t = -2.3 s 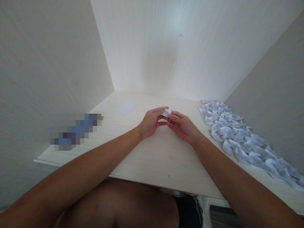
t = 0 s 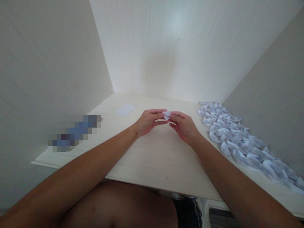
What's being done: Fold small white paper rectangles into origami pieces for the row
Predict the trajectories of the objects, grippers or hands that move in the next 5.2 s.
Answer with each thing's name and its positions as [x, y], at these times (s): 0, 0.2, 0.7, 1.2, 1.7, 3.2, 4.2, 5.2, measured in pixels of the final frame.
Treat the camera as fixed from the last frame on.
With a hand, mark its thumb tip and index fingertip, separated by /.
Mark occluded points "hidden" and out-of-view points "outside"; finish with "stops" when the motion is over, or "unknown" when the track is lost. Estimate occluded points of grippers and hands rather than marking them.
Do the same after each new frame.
left hand: [167, 113]/[167, 111] [166, 113]/[167, 111] [167, 115]/[165, 111] [167, 112]/[165, 110] [166, 113]/[163, 111] [167, 120]/[166, 116] stops
right hand: [168, 114]/[171, 114] [168, 115]/[171, 113] [168, 113]/[171, 113] [168, 113]/[171, 112] [167, 114]/[170, 113] [164, 117]/[167, 116] [166, 116]/[167, 114] [164, 119]/[165, 118]

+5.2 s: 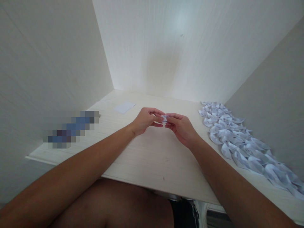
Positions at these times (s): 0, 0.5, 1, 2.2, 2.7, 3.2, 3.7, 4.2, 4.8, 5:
small folded white paper: [164, 120] [164, 115] [163, 114] [164, 115] [164, 113] [165, 113] [166, 112] [167, 113] [165, 112] [164, 112]
left hand: [167, 119]/[165, 115] [163, 115]/[164, 112] [162, 112]/[162, 110] [162, 112]/[162, 107] [163, 111]/[162, 108] [168, 115]/[166, 111] [169, 117]/[166, 109] [170, 118]/[168, 109] [170, 115]/[164, 110] [170, 115]/[164, 112]
right hand: [164, 117]/[164, 117] [163, 119]/[163, 113] [164, 117]/[163, 114] [161, 116]/[165, 115] [164, 115]/[166, 115] [165, 113]/[167, 115] [168, 113]/[171, 111] [169, 114]/[172, 113] [163, 115]/[167, 112] [164, 114]/[168, 112]

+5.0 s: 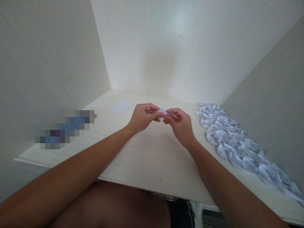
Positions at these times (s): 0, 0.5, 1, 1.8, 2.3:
small folded white paper: [162, 112] [164, 114] [163, 110] [169, 110] [169, 109]
left hand: [168, 115]/[161, 112] [166, 114]/[164, 113] [163, 113]/[167, 115] [168, 113]/[167, 111] [167, 112]/[166, 110]
right hand: [161, 114]/[166, 113] [161, 115]/[163, 116] [168, 113]/[165, 111] [167, 112]/[170, 107] [167, 112]/[171, 106]

